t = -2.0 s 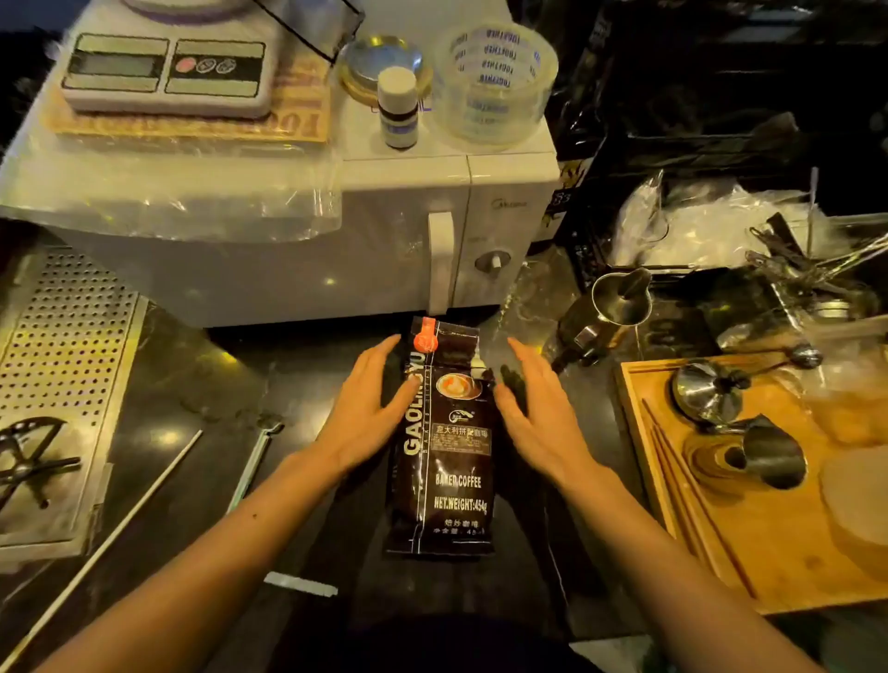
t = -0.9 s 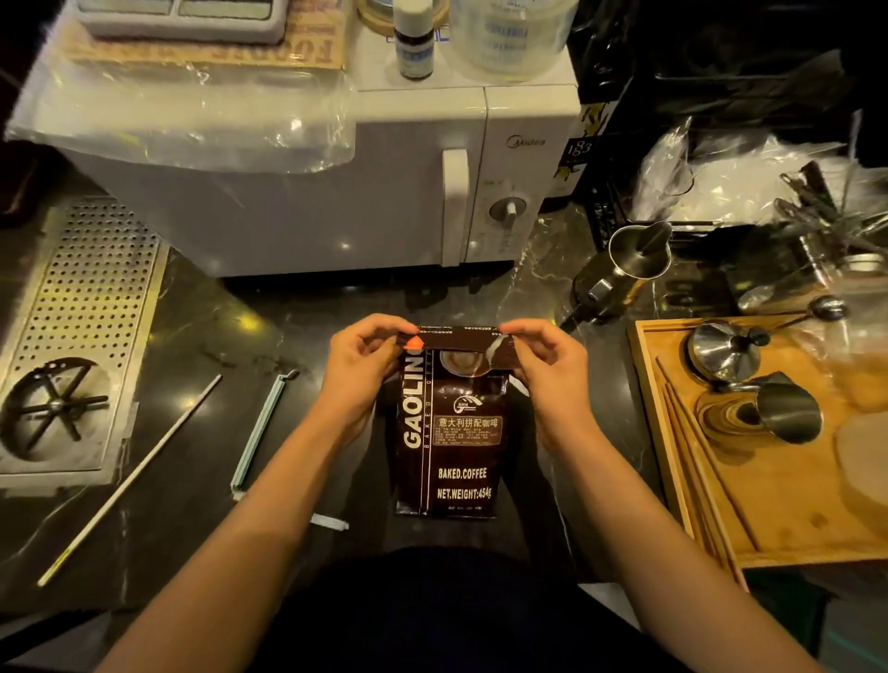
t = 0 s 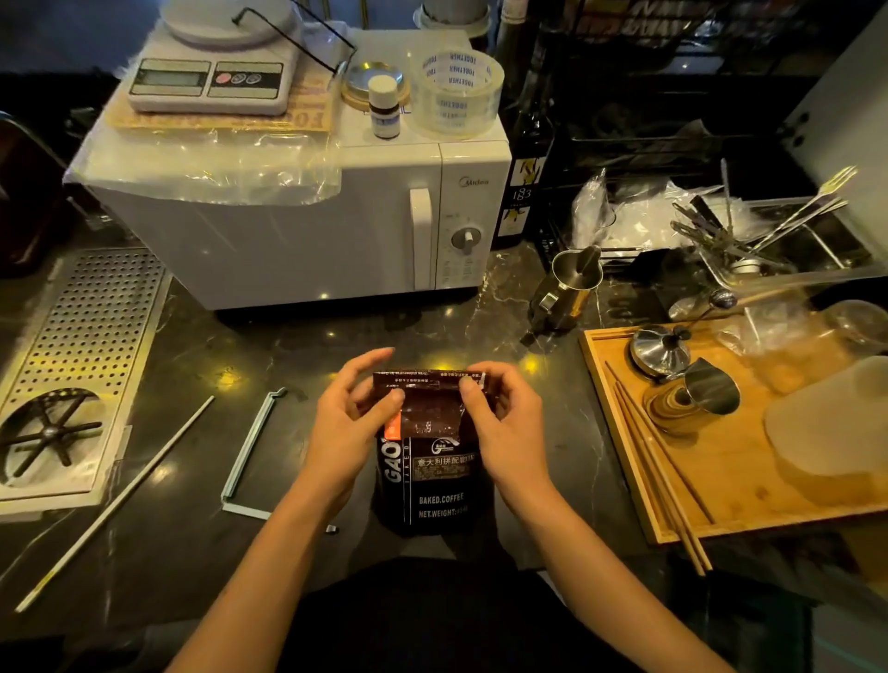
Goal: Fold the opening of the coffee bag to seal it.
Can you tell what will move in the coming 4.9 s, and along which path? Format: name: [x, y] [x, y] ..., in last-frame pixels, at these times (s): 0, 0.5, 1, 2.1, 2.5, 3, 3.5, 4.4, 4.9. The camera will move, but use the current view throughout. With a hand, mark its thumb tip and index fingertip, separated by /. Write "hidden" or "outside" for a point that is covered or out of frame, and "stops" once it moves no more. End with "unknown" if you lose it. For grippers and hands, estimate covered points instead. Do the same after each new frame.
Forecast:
dark brown coffee bag: [433, 451] [431, 447] [428, 440] [428, 454] [431, 449] [430, 458] [429, 468] stops
left hand: [404, 394]/[398, 356] [418, 367]/[408, 388] [415, 361]/[420, 361] [399, 375]/[416, 373] [395, 373]/[413, 374] [403, 385]/[411, 379] [424, 400]/[420, 398] [420, 404]/[421, 401] [420, 408]/[419, 400]
right hand: [463, 379]/[466, 371] [448, 362]/[460, 358] [448, 351]/[459, 374] [446, 368]/[446, 377] [465, 368]/[450, 371] [469, 372]/[449, 385] [448, 396]/[439, 390] [438, 401]/[437, 400] [454, 402]/[455, 401]

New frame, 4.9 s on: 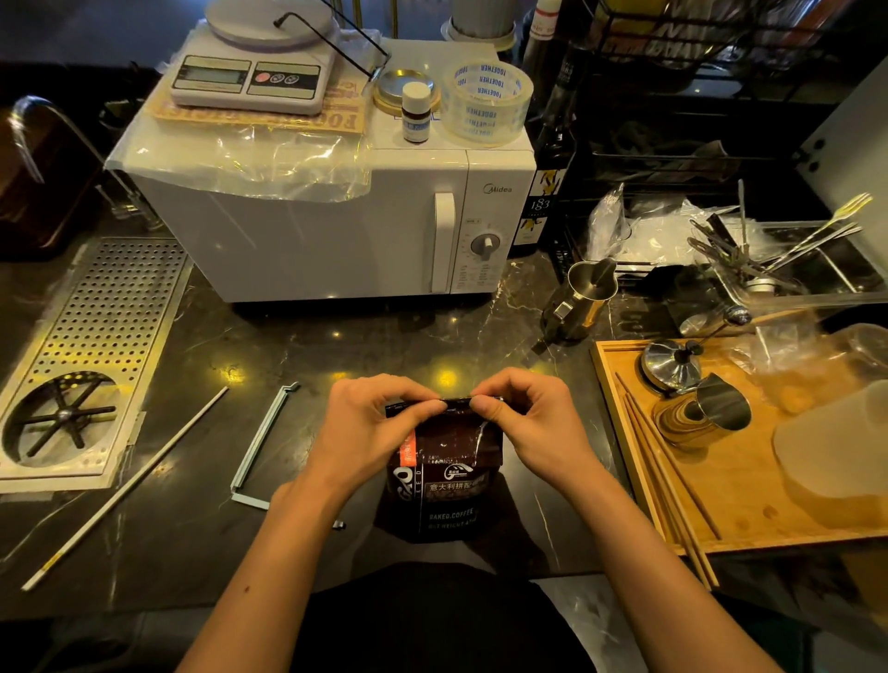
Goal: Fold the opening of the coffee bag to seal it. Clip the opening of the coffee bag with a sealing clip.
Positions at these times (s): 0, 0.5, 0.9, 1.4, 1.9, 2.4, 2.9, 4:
dark brown coffee bag: [444, 469] [445, 465] [445, 464] [443, 468] [355, 427] [138, 501] outside [289, 444]
light blue sealing clip: [251, 457] [251, 457] [251, 457] [251, 457] [251, 457] [251, 457] [221, 458] [376, 361]
left hand: [437, 406]/[437, 399] [420, 401]/[426, 398] [407, 395]/[419, 391] [418, 421]/[421, 415] [308, 395]/[311, 382] [51, 488]/[42, 479] outside [261, 410]/[256, 402]
right hand: [470, 402]/[473, 401] [491, 395]/[483, 390] [491, 393]/[489, 386] [491, 396]/[492, 397] [446, 356]/[421, 347] [282, 462]/[279, 432] [222, 511]/[225, 473] [426, 363]/[417, 340]

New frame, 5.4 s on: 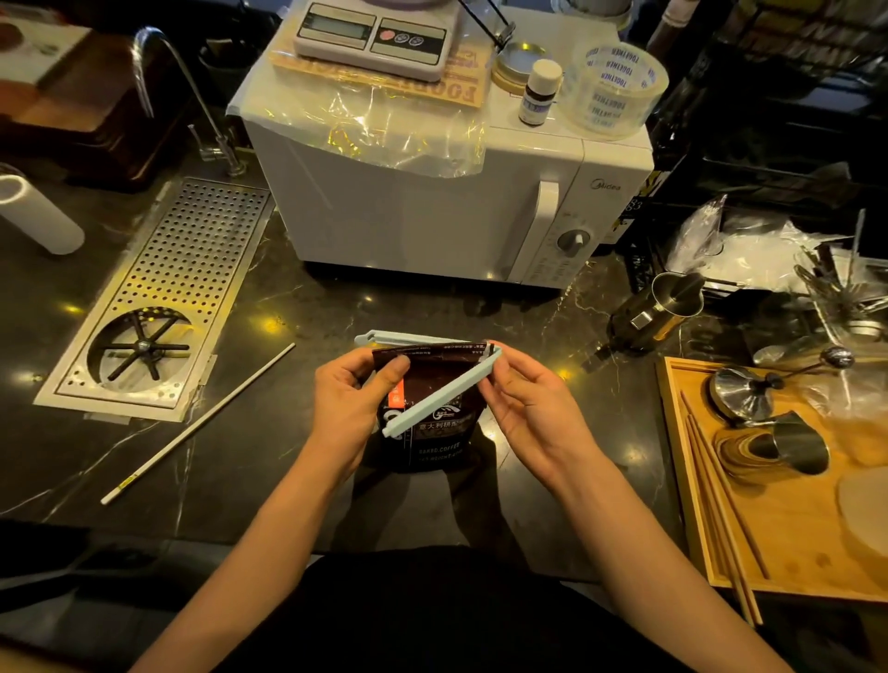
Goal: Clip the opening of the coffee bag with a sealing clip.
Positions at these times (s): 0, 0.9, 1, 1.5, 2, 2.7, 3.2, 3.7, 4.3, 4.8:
light blue sealing clip: [441, 389] [420, 379] [420, 379] [418, 373] [417, 373] [422, 365] [429, 361] [410, 353] [414, 359] [422, 357]
left hand: [404, 361]/[409, 345] [405, 365]/[397, 346] [404, 368]/[372, 345] [356, 350]/[381, 337] [378, 376]/[376, 353] [381, 369]/[373, 352] [401, 365]/[395, 342] [402, 361]/[400, 333] [401, 366]/[400, 349] [401, 365]/[400, 345]
right hand: [490, 366]/[482, 346] [460, 367]/[458, 353] [460, 367]/[457, 355] [463, 369]/[457, 363] [462, 370]/[459, 365] [462, 363]/[460, 355] [463, 361]/[458, 345] [414, 363]/[413, 340] [423, 365]/[425, 344] [440, 366]/[439, 343]

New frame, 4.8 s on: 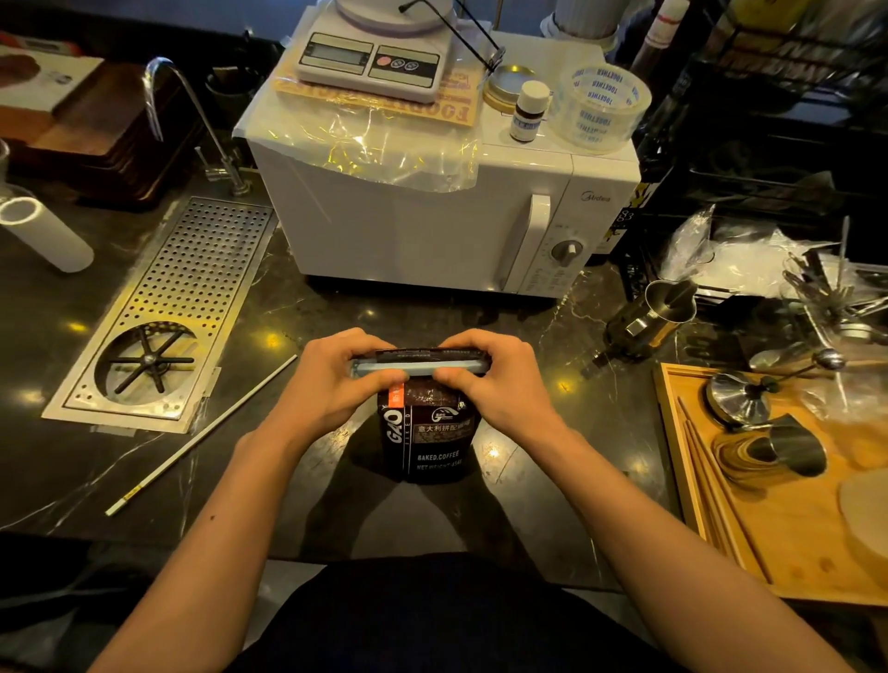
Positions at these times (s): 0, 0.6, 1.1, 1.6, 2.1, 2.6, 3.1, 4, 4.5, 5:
left hand: [400, 373]/[399, 353] [389, 358]/[397, 351] [381, 359]/[400, 360] [374, 359]/[399, 359] [426, 353]/[429, 346] [428, 353]/[429, 355] [426, 350]/[425, 346] [417, 342]/[412, 343] [407, 343]/[404, 348] [394, 344]/[403, 354]
right hand: [438, 373]/[437, 351] [463, 362]/[463, 342] [466, 363]/[464, 346] [475, 359]/[464, 344] [451, 351]/[448, 347] [447, 350]/[441, 355] [447, 346]/[451, 353] [461, 342]/[460, 344] [469, 344]/[465, 348] [476, 345]/[467, 352]

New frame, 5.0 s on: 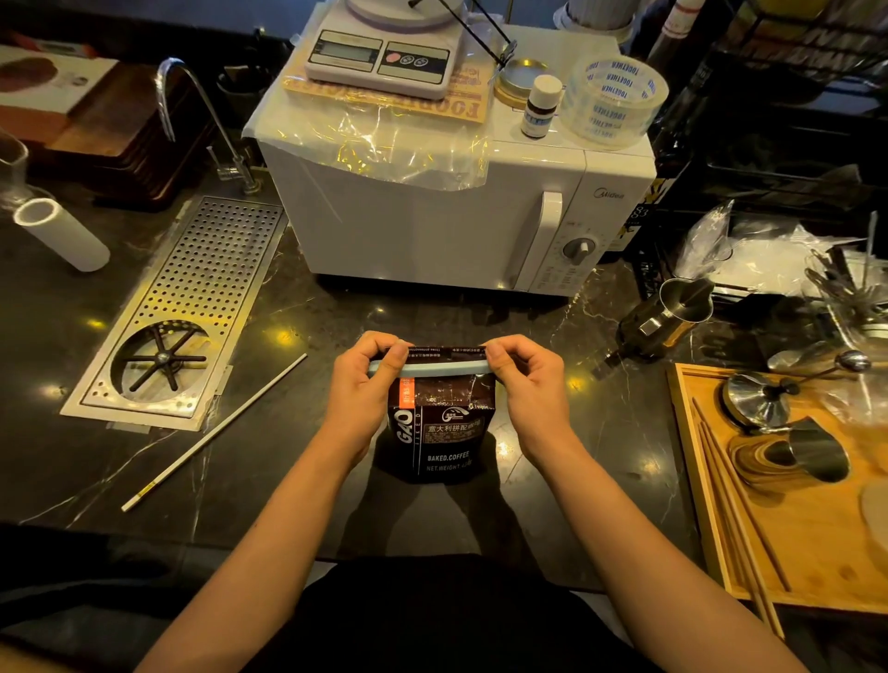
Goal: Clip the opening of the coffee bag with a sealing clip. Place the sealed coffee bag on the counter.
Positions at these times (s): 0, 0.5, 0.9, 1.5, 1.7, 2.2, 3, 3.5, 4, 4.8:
dark brown coffee bag: [441, 416] [441, 413] [441, 412] [440, 413] [440, 412] [440, 411] [440, 403] [439, 385] [441, 372] [485, 239]
light blue sealing clip: [434, 369] [433, 364] [433, 365] [432, 364] [431, 364] [431, 361] [432, 354] [430, 329] [432, 315] [486, 152]
left hand: [403, 345]/[412, 355] [406, 341]/[407, 344] [397, 340]/[407, 342] [393, 339]/[406, 340] [392, 341]/[404, 341] [394, 336]/[405, 336] [440, 449]/[396, 366] [438, 459]/[391, 359] [433, 445]/[393, 343] [458, 333]/[417, 189]
right hand: [486, 345]/[476, 353] [486, 342]/[484, 349] [486, 345]/[484, 348] [490, 348]/[484, 350] [492, 348]/[484, 352] [492, 344]/[484, 349] [455, 437]/[487, 377] [446, 451]/[488, 360] [448, 437]/[489, 348] [482, 335]/[566, 226]

